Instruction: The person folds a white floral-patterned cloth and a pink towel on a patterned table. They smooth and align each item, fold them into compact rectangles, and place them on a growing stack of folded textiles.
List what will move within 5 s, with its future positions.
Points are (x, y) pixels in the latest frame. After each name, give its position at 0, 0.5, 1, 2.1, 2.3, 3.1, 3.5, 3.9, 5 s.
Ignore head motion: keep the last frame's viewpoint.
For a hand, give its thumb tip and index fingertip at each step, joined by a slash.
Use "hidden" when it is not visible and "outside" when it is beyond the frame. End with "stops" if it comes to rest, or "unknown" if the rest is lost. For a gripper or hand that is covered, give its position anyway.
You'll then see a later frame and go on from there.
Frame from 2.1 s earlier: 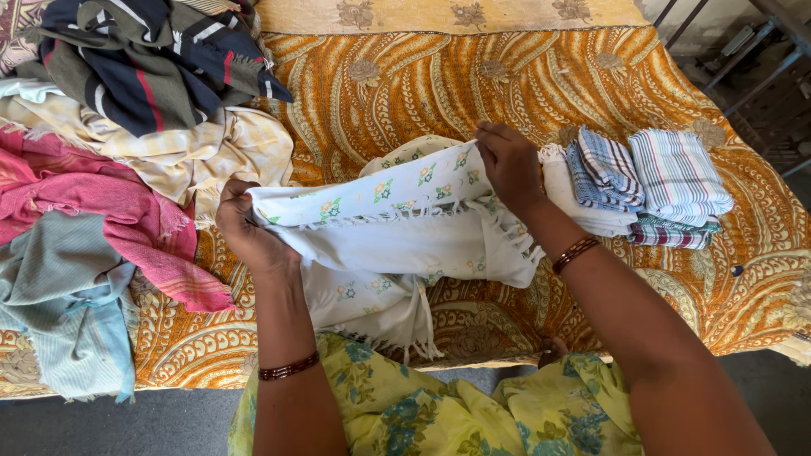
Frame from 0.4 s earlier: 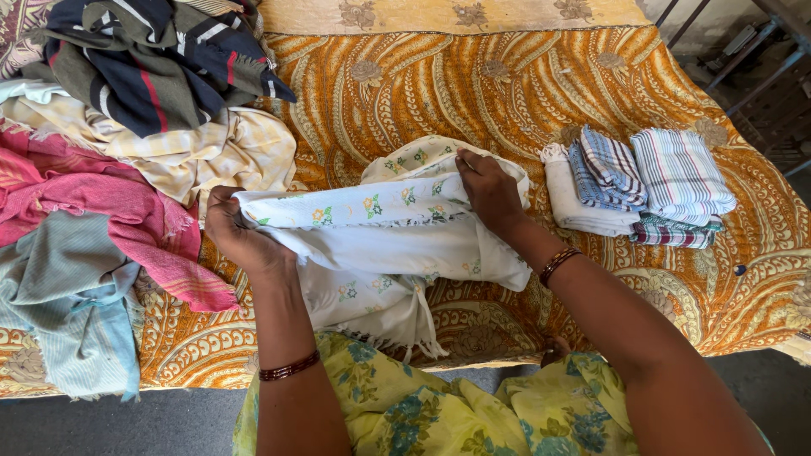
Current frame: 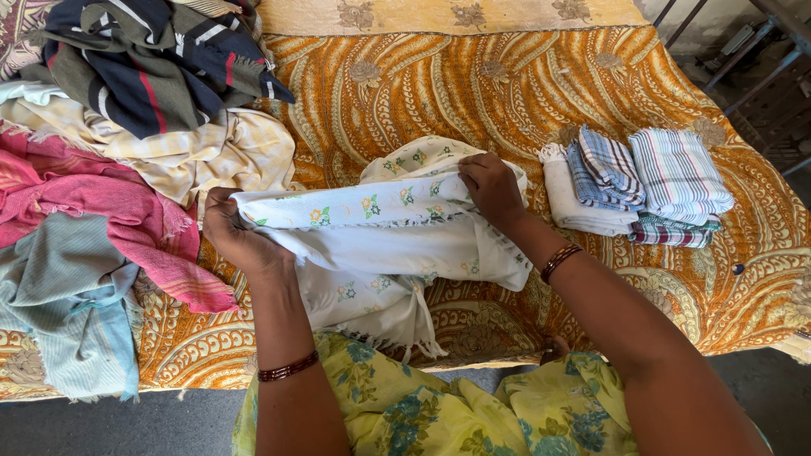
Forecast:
white floral-patterned fringed cloth: (384, 234) (380, 234) (379, 232) (388, 236) (391, 242) (426, 242) (417, 239) (421, 233) (418, 240)
left hand: (221, 206)/(232, 197) (214, 208)/(226, 201) (212, 208)/(224, 204) (203, 204)/(209, 206) (257, 190)/(249, 177) (393, 186)/(394, 175) (346, 173)/(345, 170) (348, 172)/(346, 169) (399, 197)/(397, 189)
right hand: (460, 174)/(461, 168) (450, 187)/(445, 176) (469, 153)/(469, 152) (462, 159)/(461, 154) (458, 176)/(460, 173) (501, 207)/(496, 191) (482, 218)/(495, 210) (507, 180)/(510, 171) (423, 196)/(413, 168)

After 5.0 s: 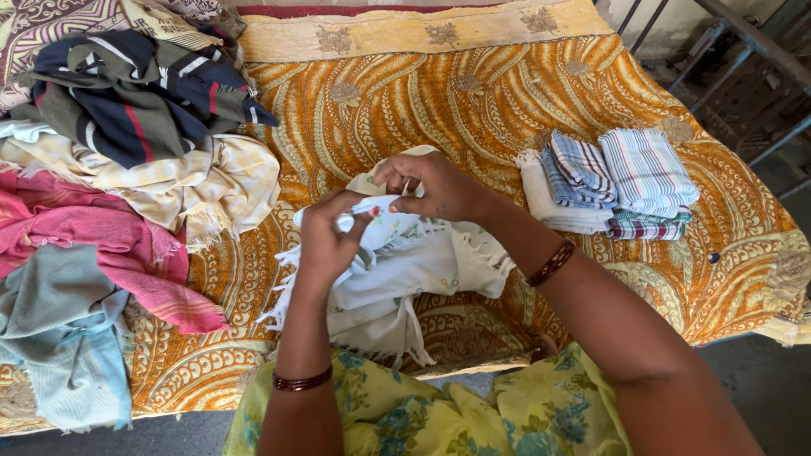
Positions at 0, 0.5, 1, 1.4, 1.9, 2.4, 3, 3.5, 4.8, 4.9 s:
white floral-patterned fringed cloth: (393, 253) (392, 247) (349, 229) (367, 252) (363, 260) (366, 253) (368, 252) (375, 239) (401, 246) (393, 247)
left hand: (372, 213)/(369, 205) (315, 220)/(314, 217) (133, 247)/(155, 236) (160, 217)/(149, 216) (166, 215)/(164, 216) (165, 221)/(162, 222) (160, 228)/(153, 224) (168, 223)/(164, 224) (243, 190)/(253, 184) (228, 197)/(241, 193)
right hand: (394, 210)/(383, 184) (423, 186)/(422, 174) (476, 115)/(480, 107) (492, 206)/(483, 193) (490, 189)/(504, 185) (522, 151)/(518, 128) (520, 178)/(517, 159) (543, 142)/(548, 135) (495, 112)/(491, 121) (543, 96)/(545, 99)

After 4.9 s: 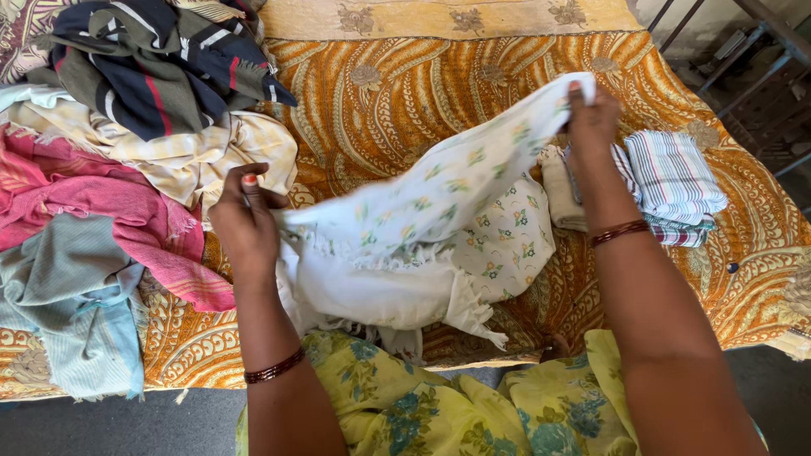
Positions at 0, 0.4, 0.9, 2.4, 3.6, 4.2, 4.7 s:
white floral-patterned fringed cloth: (412, 234) (423, 232) (427, 236) (413, 253) (427, 266) (427, 271) (429, 260)
left hand: (249, 174)/(261, 171) (300, 216)/(290, 200) (280, 230)/(284, 220) (363, 204)/(366, 198) (406, 229)/(409, 217) (405, 225)/(408, 214) (373, 213)/(384, 201)
right hand: (575, 85)/(577, 89) (629, 90)/(618, 97) (652, 105)/(642, 111) (428, 166)/(446, 162) (429, 239)/(435, 226) (401, 258)/(426, 234) (432, 234)/(426, 218)

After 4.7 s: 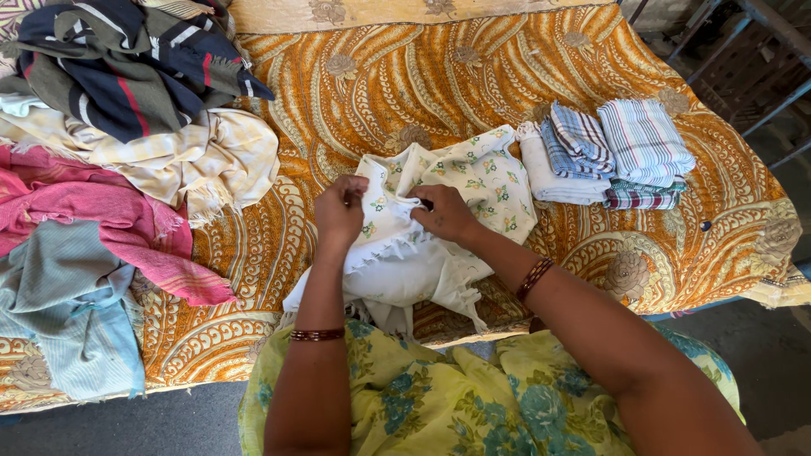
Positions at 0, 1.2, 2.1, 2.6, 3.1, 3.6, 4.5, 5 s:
white floral-patterned fringed cloth: (412, 238) (434, 209) (432, 178) (402, 104) (407, 186) (401, 190) (341, 197) (339, 211)
left hand: (356, 195)/(365, 183) (374, 189)/(371, 179) (327, 122)/(311, 117) (339, 114)/(214, 71) (374, 140)/(330, 74) (378, 115)/(381, 98) (172, 111)/(157, 94) (134, 153)/(107, 145)
right hand: (413, 213)/(407, 198) (427, 266)/(426, 249) (545, 80)/(546, 78) (519, 60)/outside (445, 116)/(439, 105) (404, 163)/(435, 140) (462, 195)/(460, 174) (496, 201)/(496, 177)

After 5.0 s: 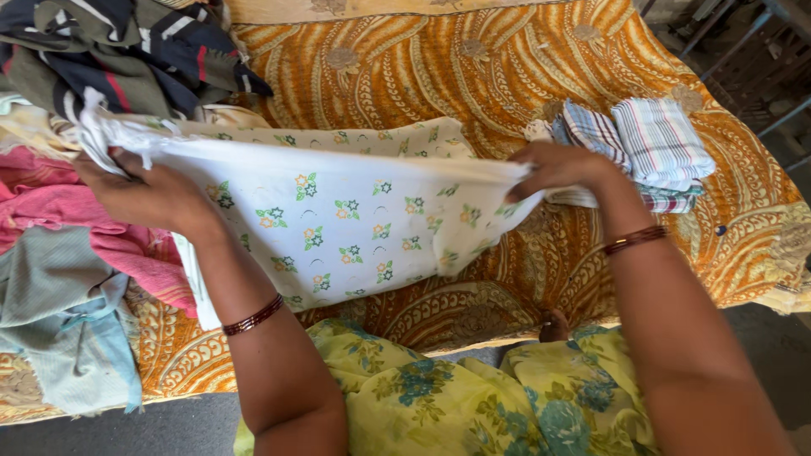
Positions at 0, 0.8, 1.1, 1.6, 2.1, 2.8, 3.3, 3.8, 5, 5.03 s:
white floral-patterned fringed cloth: (342, 215) (329, 228) (328, 227) (376, 205) (387, 213) (381, 205) (372, 210) (373, 206) (370, 218) (370, 218)
left hand: (117, 157)/(85, 149) (129, 179)/(118, 182) (131, 177)/(120, 181) (201, 161)/(181, 156) (288, 216)/(245, 222) (262, 224)/(241, 236) (233, 235)/(206, 255) (230, 237)/(206, 244) (246, 227)/(192, 230) (246, 228)/(192, 228)
right hand: (509, 202)/(507, 176) (471, 136)/(491, 134) (450, 174)/(450, 171) (533, 115)/(540, 110) (534, 187)/(536, 186) (529, 164)/(527, 165) (517, 217)/(519, 209) (523, 175)/(526, 165) (501, 214)/(496, 197) (501, 216)/(496, 198)

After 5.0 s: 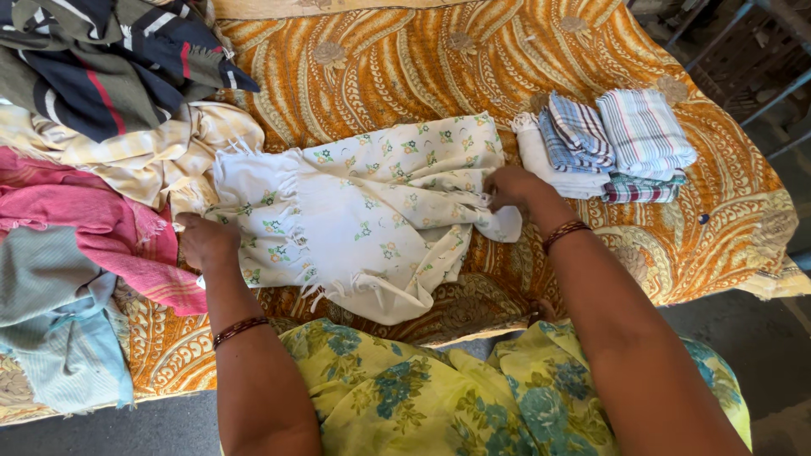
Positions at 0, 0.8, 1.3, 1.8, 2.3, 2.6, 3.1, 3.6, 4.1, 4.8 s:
white floral-patterned fringed cloth: (361, 213) (360, 207) (371, 209) (369, 214) (367, 214) (365, 217) (365, 217) (394, 213) (400, 211) (396, 204)
left hand: (237, 222)/(184, 221) (234, 223)/(224, 211) (236, 220)/(223, 211) (237, 222)/(222, 213) (238, 225)/(224, 212) (232, 220)/(230, 206) (242, 212)/(229, 199) (356, 195)/(349, 160) (388, 210)/(385, 181) (355, 185)/(347, 165)
right hand: (492, 212)/(487, 193) (439, 206)/(424, 210) (503, 203)/(512, 211) (472, 214)/(502, 223) (488, 227)/(499, 239) (483, 108)/(469, 114) (475, 199)/(480, 208) (477, 192)/(488, 207) (475, 193)/(476, 197) (522, 188)/(539, 191)

